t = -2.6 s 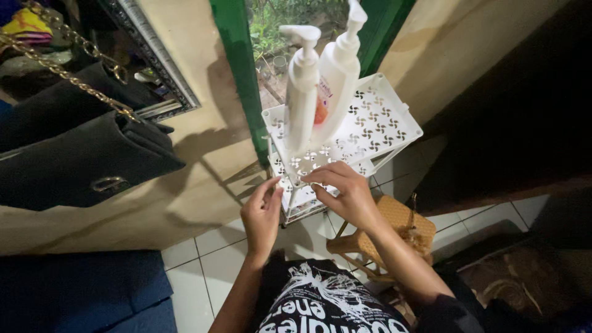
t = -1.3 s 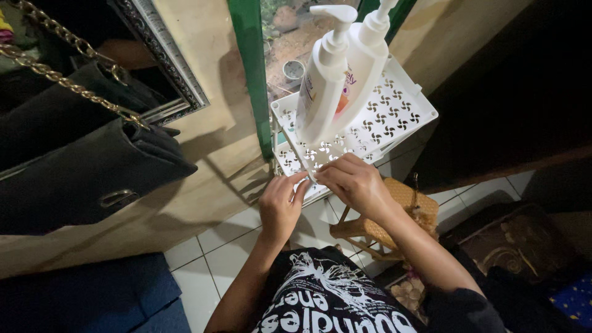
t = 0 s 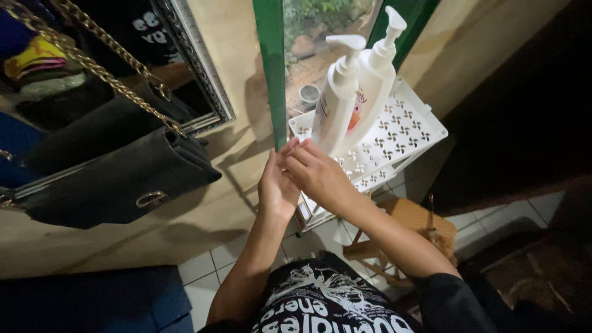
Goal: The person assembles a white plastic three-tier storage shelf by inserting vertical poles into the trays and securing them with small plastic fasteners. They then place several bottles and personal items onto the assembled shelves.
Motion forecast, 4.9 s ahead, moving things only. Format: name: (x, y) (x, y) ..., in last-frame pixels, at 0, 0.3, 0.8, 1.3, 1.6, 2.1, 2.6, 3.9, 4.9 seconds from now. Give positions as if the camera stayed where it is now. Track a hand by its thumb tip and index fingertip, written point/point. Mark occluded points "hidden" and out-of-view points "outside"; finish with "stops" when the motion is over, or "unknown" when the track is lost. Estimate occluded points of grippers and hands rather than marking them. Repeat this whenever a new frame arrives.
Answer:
left hand: (270, 149)/(295, 138) (259, 147)/(268, 144) (277, 144)/(270, 136) (278, 143)/(275, 142) (271, 138)/(274, 132) (272, 138)/(276, 139) (267, 139)/(270, 139) (268, 135)/(273, 136) (277, 134)/(274, 128)
right hand: (291, 177)/(284, 164) (275, 162)/(272, 149) (272, 137)/(274, 129) (271, 144)/(275, 135) (272, 126)/(270, 122) (269, 137)/(269, 132) (284, 160)/(287, 153) (274, 132)/(273, 126) (278, 125)/(277, 122)

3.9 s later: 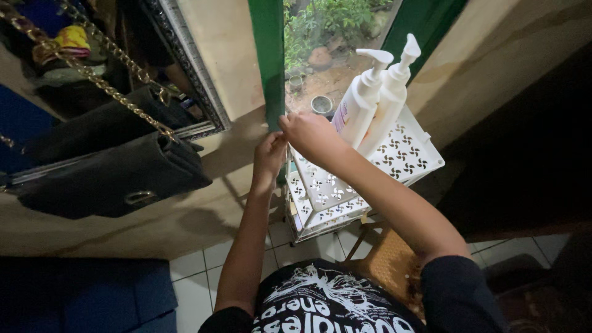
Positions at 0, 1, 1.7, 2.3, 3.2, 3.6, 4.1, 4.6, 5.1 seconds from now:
left hand: (285, 136)/(290, 137) (294, 135)/(292, 129) (294, 132)/(293, 124) (295, 140)/(290, 130) (308, 154)/(326, 143) (392, 170)/(410, 156) (433, 184)/(438, 166) (427, 185)/(425, 180) (427, 187)/(424, 182)
right hand: (294, 133)/(293, 127) (297, 127)/(296, 124) (302, 134)/(302, 129) (313, 151)/(312, 149) (365, 173)/(366, 165) (409, 198)/(413, 188) (450, 170)/(453, 164) (451, 183)/(451, 177) (451, 187)/(453, 180)

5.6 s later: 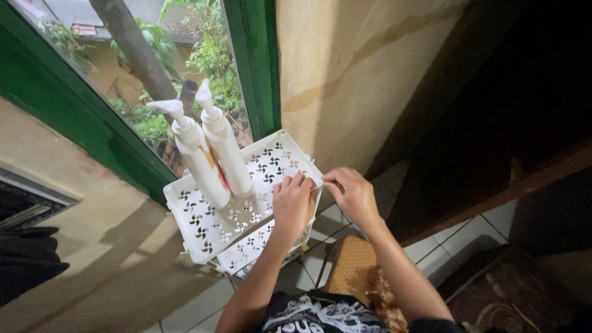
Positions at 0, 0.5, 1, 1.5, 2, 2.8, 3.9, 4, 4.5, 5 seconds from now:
left hand: (316, 193)/(312, 188) (351, 245)/(351, 233) (356, 310)/(354, 304) (368, 299)/(367, 292) (381, 266)/(379, 261) (301, 177)/(296, 161) (298, 176)/(296, 163) (299, 176)/(296, 162) (305, 180)/(301, 164) (381, 253)/(381, 244)
right hand: (328, 185)/(328, 179) (390, 223)/(393, 210) (383, 304)/(385, 299) (381, 298)/(384, 297) (386, 270)/(383, 268) (308, 159)/(308, 153) (296, 142)/(296, 141) (297, 141)/(297, 141) (310, 147)/(307, 139) (381, 245)/(378, 240)

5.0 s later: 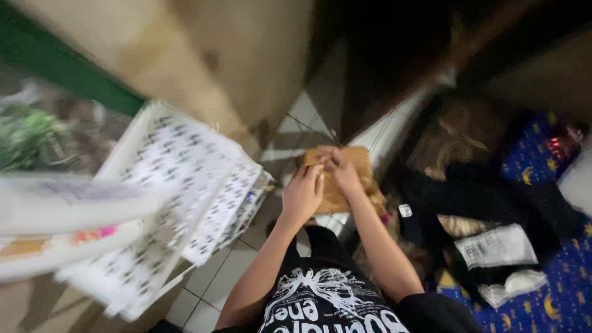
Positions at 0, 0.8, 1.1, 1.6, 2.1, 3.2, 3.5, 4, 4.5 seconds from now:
brown feather duster: (374, 196) (358, 197) (352, 193) (308, 200) (256, 256) (151, 271) (164, 266) (161, 253) (161, 253)
left hand: (320, 178)/(319, 166) (329, 195)/(321, 191) (327, 160)/(318, 160) (306, 174)/(306, 174) (235, 268)/(230, 247) (56, 285)/(55, 282) (72, 273)/(71, 270) (65, 316)/(58, 310) (270, 294)/(270, 288)
right hand: (324, 160)/(320, 155) (332, 176)/(335, 171) (335, 176)/(334, 172) (318, 169)/(316, 159) (224, 256)/(224, 250) (37, 316)/(24, 315) (49, 303)/(25, 304) (99, 285)/(88, 275) (267, 279)/(270, 267)

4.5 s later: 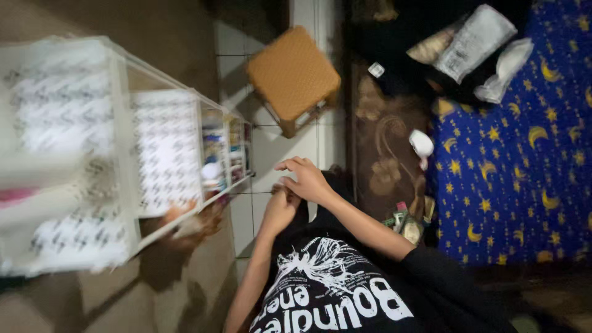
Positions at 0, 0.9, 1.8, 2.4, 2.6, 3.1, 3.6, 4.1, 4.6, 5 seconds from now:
small red-capped bottle: (424, 163) (424, 163) (412, 126) (390, 133) (385, 132) (382, 136) (372, 138) (361, 141) (344, 150) (324, 161)
wooden hairbrush: (418, 194) (418, 194) (418, 194) (418, 194) (418, 194) (411, 132) (385, 138) (373, 142) (357, 151) (338, 158)
green and black book: (411, 229) (411, 229) (411, 229) (411, 229) (411, 229) (411, 229) (411, 229) (403, 165) (386, 173) (368, 159)
left hand: (297, 194)/(295, 190) (440, 155)/(438, 150) (426, 138)/(436, 128) (432, 142)/(430, 133) (426, 142)/(425, 140) (430, 145)/(426, 146) (415, 148)/(414, 147) (400, 150)/(403, 148) (389, 154)/(385, 154) (359, 161)/(357, 157)
right hand: (282, 179)/(278, 168) (441, 161)/(441, 159) (439, 139)/(450, 135) (435, 151)/(439, 148) (445, 151)/(455, 152) (437, 146)/(443, 145) (431, 170)/(437, 172) (422, 174)/(421, 178) (420, 181)/(422, 177) (404, 164)/(401, 156)

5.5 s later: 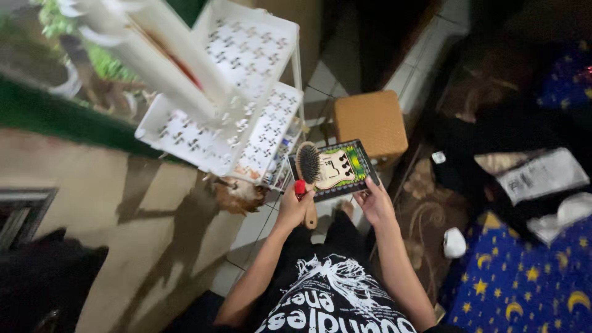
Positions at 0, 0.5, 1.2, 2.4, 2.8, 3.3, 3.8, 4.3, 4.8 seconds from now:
small red-capped bottle: (300, 189) (271, 203) (260, 222) (273, 176) (268, 182) (266, 185) (263, 211) (264, 207) (269, 172)
wooden hairbrush: (308, 176) (264, 187) (247, 206) (267, 156) (268, 138) (271, 134) (249, 167) (245, 173) (246, 162)
green and black book: (335, 170) (245, 155) (235, 177) (203, 191) stops
left hand: (312, 193)/(305, 187) (282, 200)/(271, 198) (268, 216)/(259, 213) (280, 171)/(268, 169) (262, 190)/(246, 178) (262, 194)/(251, 183) (267, 209)/(257, 205) (257, 194)/(265, 187) (273, 166)/(265, 156)
right hand: (368, 182)/(367, 176) (304, 136)/(303, 124) (275, 143)/(269, 128) (296, 176)/(286, 159) (284, 149)/(276, 136) (282, 148)/(274, 135) (268, 154)/(258, 152) (261, 166)/(252, 157) (278, 186)/(263, 169)

